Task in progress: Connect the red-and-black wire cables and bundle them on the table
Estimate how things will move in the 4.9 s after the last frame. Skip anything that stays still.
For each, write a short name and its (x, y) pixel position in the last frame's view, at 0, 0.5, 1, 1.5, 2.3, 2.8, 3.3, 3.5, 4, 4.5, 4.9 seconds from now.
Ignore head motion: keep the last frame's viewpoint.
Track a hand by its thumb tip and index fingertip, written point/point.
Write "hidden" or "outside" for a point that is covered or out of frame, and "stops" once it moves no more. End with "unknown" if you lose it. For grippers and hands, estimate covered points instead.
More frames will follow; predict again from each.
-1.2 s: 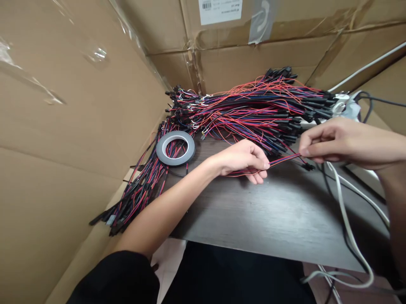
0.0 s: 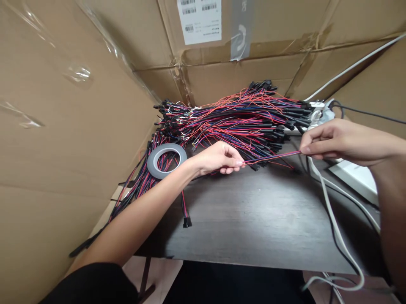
red-and-black wire cable: (251, 163) (245, 168) (240, 178) (240, 178) (253, 188) (253, 189) (254, 193) (254, 192) (253, 191) (248, 190) (244, 189)
left hand: (245, 167)/(244, 169) (230, 174)/(231, 174) (222, 182)/(221, 182) (222, 183)/(222, 182) (251, 191)/(250, 195) (253, 193)/(251, 194) (252, 196)/(253, 197) (253, 197)/(254, 198) (250, 192)/(252, 197) (245, 192)/(248, 194) (238, 191)/(238, 192)
right hand: (300, 157)/(311, 159) (297, 159)/(308, 162) (281, 170)/(292, 174) (271, 178)/(276, 180) (257, 193)/(259, 194) (258, 193)/(261, 195) (257, 196)/(261, 201) (260, 196)/(266, 200) (256, 196)/(267, 199) (252, 196)/(261, 200) (250, 195)/(258, 197)

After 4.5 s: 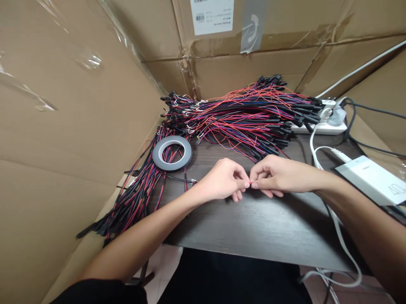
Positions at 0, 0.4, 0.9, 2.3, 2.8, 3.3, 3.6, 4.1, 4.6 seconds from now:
red-and-black wire cable: (250, 183) (246, 182) (244, 185) (237, 187) (234, 185) (232, 185) (232, 186) (224, 186) (225, 189)
left hand: (247, 186)/(250, 188) (240, 185)/(240, 185) (242, 185)/(243, 191) (232, 190)/(234, 189) (226, 189)/(232, 188) (227, 189)/(231, 188) (227, 188)/(231, 189) (206, 185)/(217, 186) (212, 186)/(216, 190)
right hand: (254, 189)/(262, 194) (252, 188)/(260, 191) (247, 189)/(255, 194) (239, 190)/(240, 194) (237, 188)/(239, 191) (236, 189)/(236, 192) (233, 190)/(235, 193) (233, 191)/(238, 192) (233, 193)/(238, 196)

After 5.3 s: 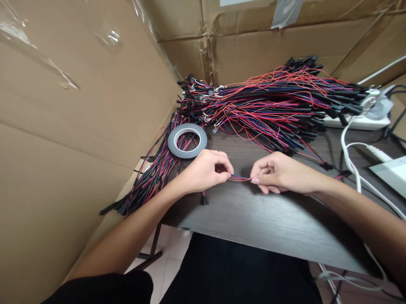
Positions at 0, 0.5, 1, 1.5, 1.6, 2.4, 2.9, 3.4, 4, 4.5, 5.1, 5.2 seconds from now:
left hand: (227, 174)/(232, 178) (229, 172)/(232, 176) (225, 171)/(229, 175) (231, 176)/(229, 182) (234, 177)/(230, 183) (239, 176)/(237, 186) (237, 179)/(240, 185) (240, 179)/(243, 185) (237, 175)/(237, 179) (237, 174)/(231, 181) stops

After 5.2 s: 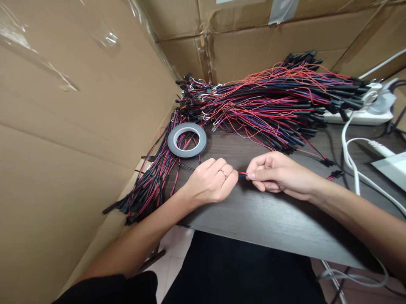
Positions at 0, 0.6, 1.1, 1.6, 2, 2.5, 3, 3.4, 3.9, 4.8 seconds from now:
red-and-black wire cable: (242, 175) (242, 172) (243, 172) (243, 164) (247, 163) (251, 168) (263, 174) (266, 166) (262, 162) (259, 161)
left hand: (234, 173)/(230, 178) (227, 172)/(233, 174) (240, 175)/(246, 170) (228, 161)/(228, 167) (225, 164)/(225, 164) (237, 162)/(236, 165) (269, 175)/(262, 184) (271, 168)/(270, 174) (265, 172)/(262, 172) (260, 167)/(257, 169)
right hand: (247, 180)/(252, 181) (253, 176)/(251, 178) (252, 171)/(250, 177) (265, 169)/(259, 172) (273, 175)/(273, 172) (278, 175)/(279, 168) (273, 175)/(265, 170) (278, 163)/(275, 166) (282, 147)/(278, 152) (290, 138)/(280, 147)

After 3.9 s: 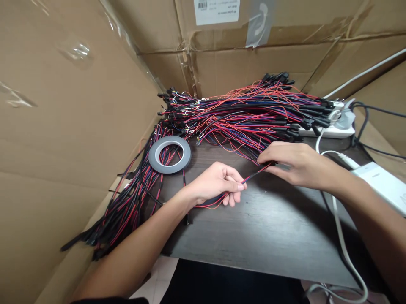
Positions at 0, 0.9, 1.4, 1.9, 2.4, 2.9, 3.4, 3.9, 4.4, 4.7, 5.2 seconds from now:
red-and-black wire cable: (246, 180) (243, 180) (240, 180) (239, 175) (239, 164) (238, 159) (238, 165) (239, 162) (246, 172) (247, 174) (240, 174)
left hand: (249, 190)/(246, 190) (244, 185)/(242, 187) (240, 185)/(240, 185) (233, 177)/(235, 184) (221, 167)/(230, 164) (223, 164)/(225, 164) (250, 181)/(245, 165) (233, 161)/(229, 172) (241, 175)/(238, 181) (242, 178)/(239, 180) (219, 171)/(218, 178)
right hand: (264, 164)/(261, 169) (270, 156)/(262, 165) (281, 148)/(273, 159) (274, 159)/(269, 161) (274, 157)/(275, 165) (282, 149)/(277, 161) (272, 157)/(264, 164) (270, 158)/(265, 160) (261, 174)/(259, 178) (260, 177)/(261, 181) (275, 176)/(275, 181)

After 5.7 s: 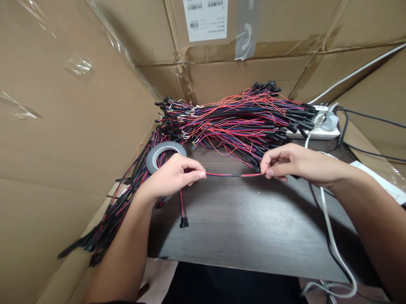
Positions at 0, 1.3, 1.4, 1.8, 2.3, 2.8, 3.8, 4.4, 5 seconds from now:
red-and-black wire cable: (230, 176) (233, 173) (238, 174) (240, 177) (238, 172) (237, 172) (243, 175) (241, 180) (241, 181)
left hand: (207, 175)/(202, 184) (228, 180)/(227, 180) (233, 179)/(234, 181) (237, 180)/(236, 184) (230, 173)/(234, 175) (228, 177)/(229, 181) (241, 174)/(240, 188) (238, 180)/(238, 190) (236, 180)/(238, 188)
right hand: (264, 174)/(266, 177) (257, 178)/(269, 170) (254, 180)/(266, 171) (247, 181)/(250, 177) (252, 170)/(252, 177) (258, 173)/(260, 183) (256, 174)/(261, 187) (244, 181)/(245, 188) (243, 185)/(248, 185)

